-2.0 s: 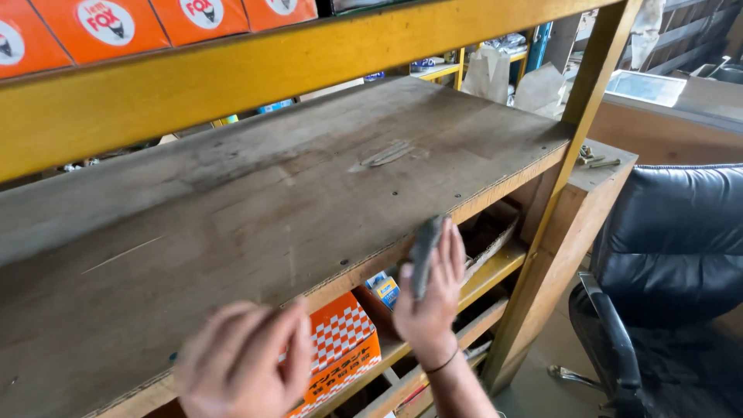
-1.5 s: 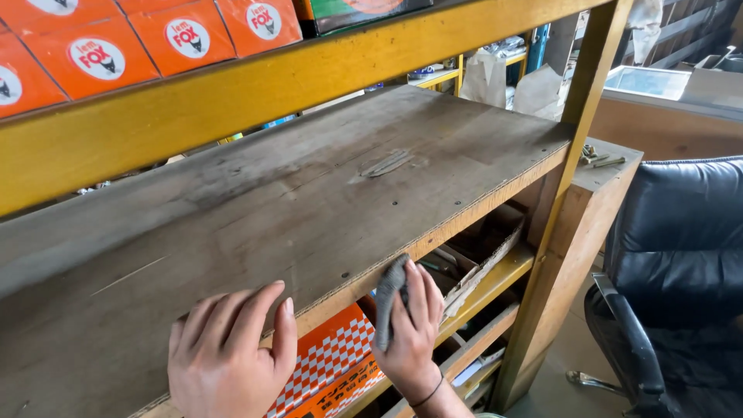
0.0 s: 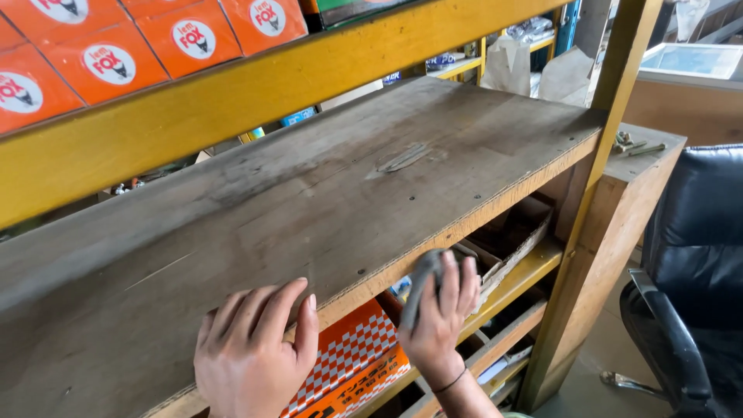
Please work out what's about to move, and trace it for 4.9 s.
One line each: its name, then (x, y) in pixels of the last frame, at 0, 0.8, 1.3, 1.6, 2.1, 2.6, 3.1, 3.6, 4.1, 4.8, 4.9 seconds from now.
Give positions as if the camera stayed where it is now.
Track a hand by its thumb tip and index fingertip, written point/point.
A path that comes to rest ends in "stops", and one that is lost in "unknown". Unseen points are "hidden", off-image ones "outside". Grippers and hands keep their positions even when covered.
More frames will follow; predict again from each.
grey cleaning rag: (421, 284) (443, 263) (442, 283) (422, 286) (448, 269) (412, 284) (390, 310) (409, 283) (342, 313) (373, 299) (342, 329)
left hand: (304, 292)/(303, 287) (305, 295)/(303, 291) (303, 295)/(301, 292) (302, 296)/(300, 292) (304, 294)/(306, 290) (306, 293)/(305, 287) (305, 294)/(304, 289) (297, 350)/(302, 341) (119, 401)/(128, 389) (160, 401)/(154, 369) (161, 399)/(153, 368)
right hand: (417, 294)/(428, 263) (437, 278)/(438, 247) (438, 281)/(450, 255) (429, 292)/(424, 269) (453, 270)/(453, 250) (416, 280)/(409, 261) (393, 308)/(389, 297) (415, 280)/(411, 264) (348, 325)/(337, 302) (377, 304)/(366, 281) (352, 339)/(335, 315)

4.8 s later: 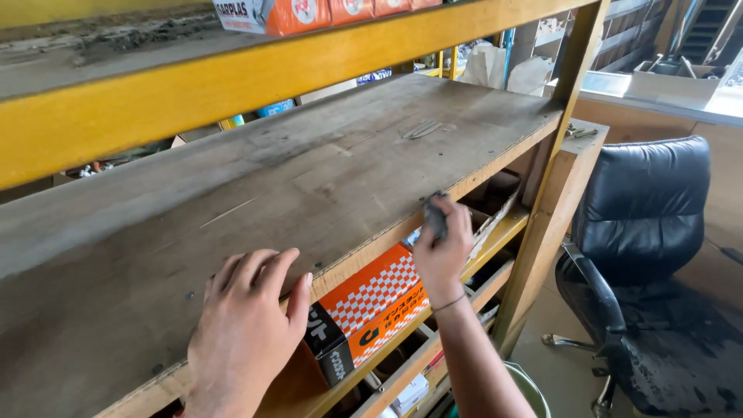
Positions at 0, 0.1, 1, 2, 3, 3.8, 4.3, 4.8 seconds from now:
grey cleaning rag: (435, 217) (416, 238) (437, 221) (436, 231) (475, 308) (475, 345) (462, 352) (463, 350)
left hand: (303, 279)/(293, 256) (303, 277)/(292, 255) (304, 274)/(293, 256) (299, 270)/(290, 250) (440, 327)/(428, 297) (472, 329)/(465, 329) (472, 341)/(452, 360) (453, 327)/(449, 342)
right hand: (437, 222)/(432, 202) (423, 246)/(412, 226) (441, 224)/(436, 206) (439, 236)/(433, 217) (482, 280)/(443, 273) (501, 326)/(458, 324) (464, 354)/(449, 327) (474, 348)/(459, 349)

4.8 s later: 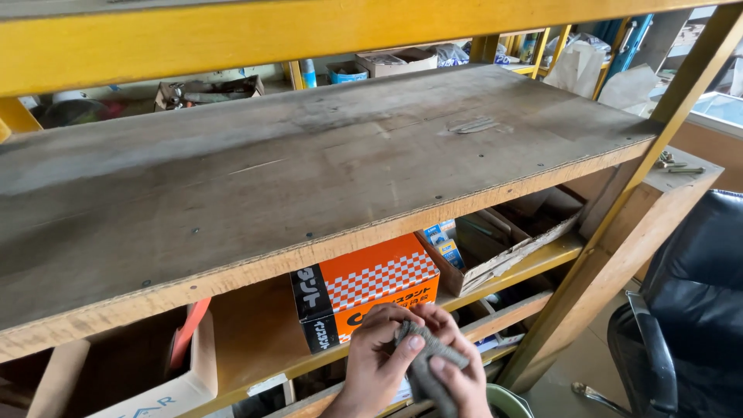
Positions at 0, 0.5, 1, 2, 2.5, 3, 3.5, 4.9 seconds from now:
grey cleaning rag: (427, 360) (390, 248) (396, 250) (378, 256) (407, 235) (359, 266) (389, 248) (366, 259)
left hand: (420, 334)/(416, 347) (378, 365)/(385, 352) (157, 287)/(167, 287) (196, 266)/(206, 245) (200, 269)/(211, 245) (197, 268)/(209, 247) stops
right hand: (438, 363)/(429, 358) (387, 256)/(387, 242) (404, 260)/(398, 238) (388, 263)/(381, 247) (408, 245)/(407, 222) (369, 267)/(361, 256) (392, 259)/(388, 238) (365, 267)/(362, 250)

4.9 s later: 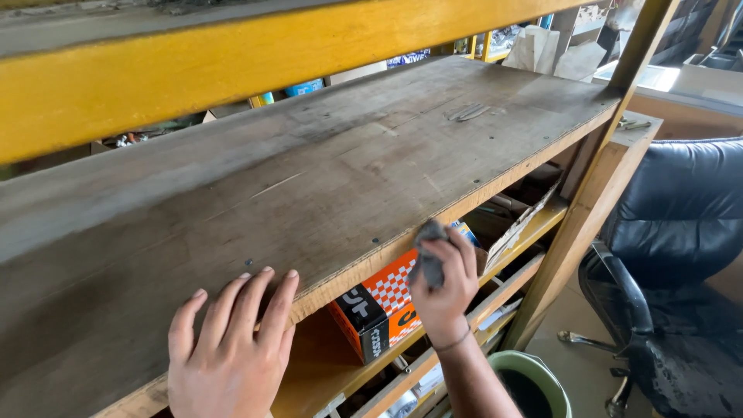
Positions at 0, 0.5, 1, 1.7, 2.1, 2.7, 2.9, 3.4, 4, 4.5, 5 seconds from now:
grey cleaning rag: (430, 252) (392, 272) (401, 280) (381, 297) (399, 288) (490, 214) (429, 251) (394, 273) (390, 279) (363, 288) (383, 289)
left hand: (276, 299)/(290, 276) (276, 301)/(291, 278) (278, 297)/(290, 277) (278, 297)/(290, 277) (275, 298)/(287, 278) (277, 298)/(290, 279) (274, 297)/(290, 278) (278, 301)/(289, 282) (261, 308)/(289, 282) stops
right hand: (428, 261)/(425, 244) (398, 277)/(386, 269) (410, 288)/(398, 273) (375, 290)/(375, 289) (407, 291)/(393, 281) (486, 224)/(493, 207) (431, 259)/(432, 243) (389, 272)/(387, 270) (389, 277)/(385, 271) (361, 289)/(353, 285) (387, 297)/(377, 283)

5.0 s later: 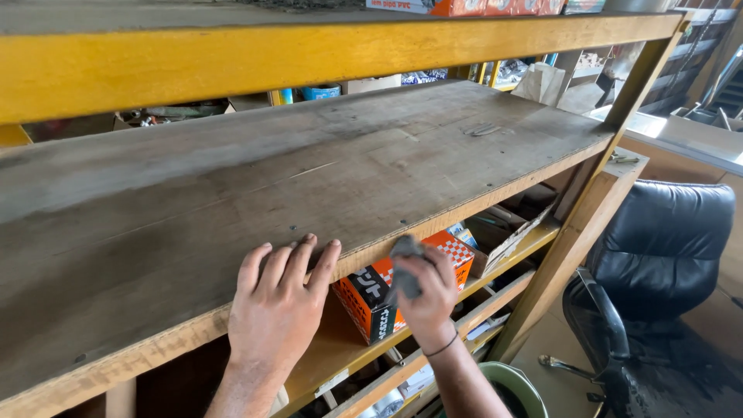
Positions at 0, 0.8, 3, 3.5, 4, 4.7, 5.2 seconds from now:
grey cleaning rag: (404, 267) (412, 329) (388, 272) (418, 252) (400, 256) (416, 249) (378, 269)
right hand: (406, 275)/(401, 260) (410, 328)/(410, 314) (388, 276)/(396, 257) (422, 254)/(429, 236) (392, 250)/(400, 238) (409, 242)/(417, 234) (373, 277)/(375, 263)

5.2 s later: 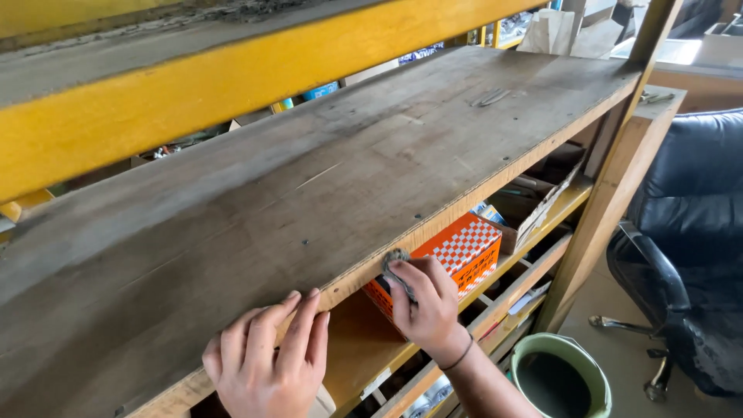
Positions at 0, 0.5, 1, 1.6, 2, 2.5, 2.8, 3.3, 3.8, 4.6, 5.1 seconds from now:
grey cleaning rag: (397, 271) (438, 251) (390, 276) (395, 288) (390, 287) (420, 261) (412, 273) (381, 276) (360, 292) (366, 389) (385, 275)
left hand: (323, 308)/(316, 293) (326, 309)/(318, 293) (325, 306)/(318, 294) (317, 303)/(332, 289) (331, 351)/(319, 290) (334, 352)/(322, 285) (312, 344)/(340, 296) (330, 335)/(336, 295) (327, 339)/(327, 305) (347, 400)/(356, 376) (292, 320)/(295, 305)
right hand: (393, 279)/(393, 265) (432, 247)/(436, 238) (390, 283)/(385, 270) (392, 287)/(394, 273) (392, 288)/(393, 282) (414, 255)/(419, 245) (413, 271)/(414, 270) (381, 275)/(381, 262) (352, 316)/(346, 303) (375, 402)/(370, 390) (375, 279)/(388, 263)

